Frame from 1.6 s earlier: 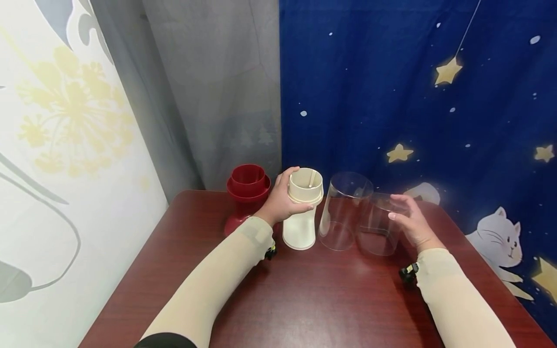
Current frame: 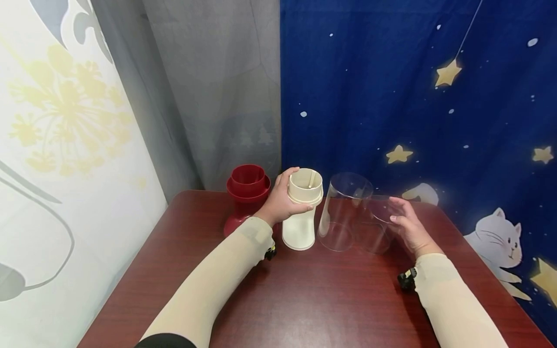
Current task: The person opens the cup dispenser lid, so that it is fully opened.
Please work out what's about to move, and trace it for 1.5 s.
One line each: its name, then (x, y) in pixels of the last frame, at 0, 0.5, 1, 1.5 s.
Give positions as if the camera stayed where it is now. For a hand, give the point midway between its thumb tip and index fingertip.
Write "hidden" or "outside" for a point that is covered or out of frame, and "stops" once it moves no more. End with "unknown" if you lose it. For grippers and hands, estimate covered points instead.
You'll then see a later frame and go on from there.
right hand: (386, 207) (386, 207) (386, 205) (398, 198)

